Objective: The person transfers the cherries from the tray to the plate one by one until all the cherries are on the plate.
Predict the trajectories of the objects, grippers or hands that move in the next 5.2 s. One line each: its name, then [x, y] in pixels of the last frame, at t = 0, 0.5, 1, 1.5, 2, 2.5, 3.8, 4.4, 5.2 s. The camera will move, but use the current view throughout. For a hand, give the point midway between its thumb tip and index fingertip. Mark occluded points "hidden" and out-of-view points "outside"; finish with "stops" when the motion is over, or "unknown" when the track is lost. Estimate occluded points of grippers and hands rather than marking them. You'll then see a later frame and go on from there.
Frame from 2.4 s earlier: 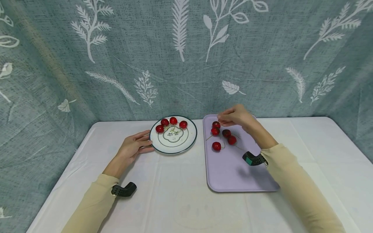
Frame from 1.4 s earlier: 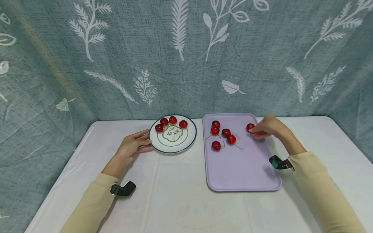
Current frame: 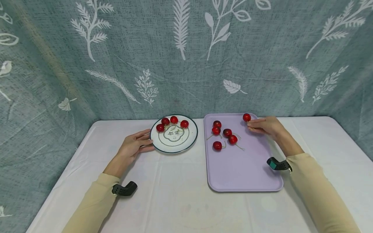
red cherry: [247, 117] [230, 108] [206, 115] [197, 119] [192, 124] [186, 124] stops
right hand: [238, 123] [222, 116] [201, 121] [191, 126] [185, 131] [180, 131] [170, 133] [176, 126] [208, 119]

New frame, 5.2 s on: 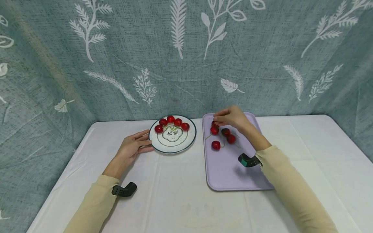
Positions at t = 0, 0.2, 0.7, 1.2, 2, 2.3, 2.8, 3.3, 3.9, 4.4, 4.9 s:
dark red cherry: [226, 132] [226, 132] [226, 132] [226, 132] [226, 132] [226, 128] [224, 115] [211, 114] [186, 116] [170, 127] [162, 136]
right hand: [206, 118] [212, 120] [225, 126] [226, 131] [224, 132] [224, 129] [221, 118] [210, 116] [186, 118] [170, 128] [163, 136]

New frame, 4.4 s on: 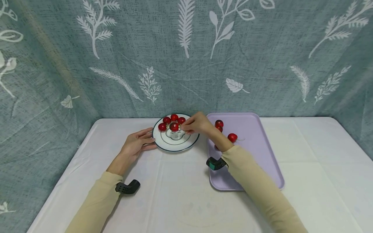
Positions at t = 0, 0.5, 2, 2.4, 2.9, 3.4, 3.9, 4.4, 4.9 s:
dark red cherry: [174, 127] [165, 135] [162, 133] stops
red cherry: [232, 137] [232, 137] [232, 137] [232, 137] [232, 137] [232, 137] [232, 137] [232, 137] [239, 132]
right hand: [174, 128] [166, 135] [171, 125] [179, 118] [203, 117] [224, 117] [233, 134] [234, 135] [236, 128]

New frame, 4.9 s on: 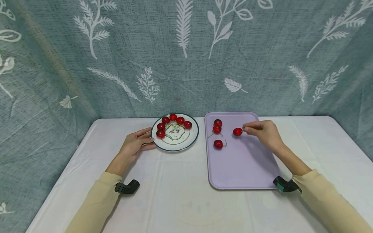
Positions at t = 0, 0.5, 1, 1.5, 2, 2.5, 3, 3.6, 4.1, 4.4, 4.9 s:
red cherry: [238, 132] [236, 129] [225, 130] [206, 133] [193, 135] [174, 139] [164, 141] stops
right hand: [235, 128] [234, 120] [221, 119] [200, 121] [187, 123] [173, 127] [165, 129] [165, 131] [165, 131] [167, 130] [176, 125]

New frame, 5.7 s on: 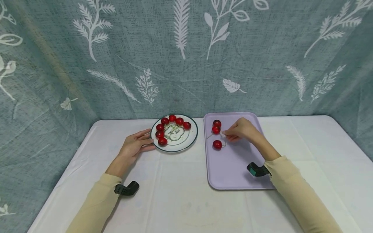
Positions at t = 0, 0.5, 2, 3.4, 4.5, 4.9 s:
red cherry: [217, 145] [217, 145] [210, 139] [173, 143] stops
right hand: [216, 135] [217, 145] [205, 131] [170, 134] [171, 133] [177, 128]

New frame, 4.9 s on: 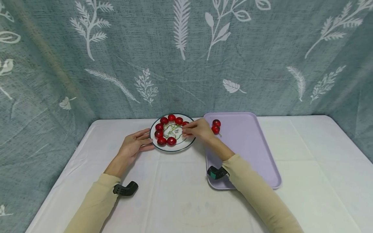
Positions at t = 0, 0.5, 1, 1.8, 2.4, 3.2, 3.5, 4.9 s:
red cherry: [216, 123] [216, 123] [216, 123] [216, 123] [220, 121] [197, 116] [187, 123] [170, 134]
right hand: [176, 129] [199, 122] [215, 131] [212, 137] [220, 128] [202, 124] [192, 129] [176, 139]

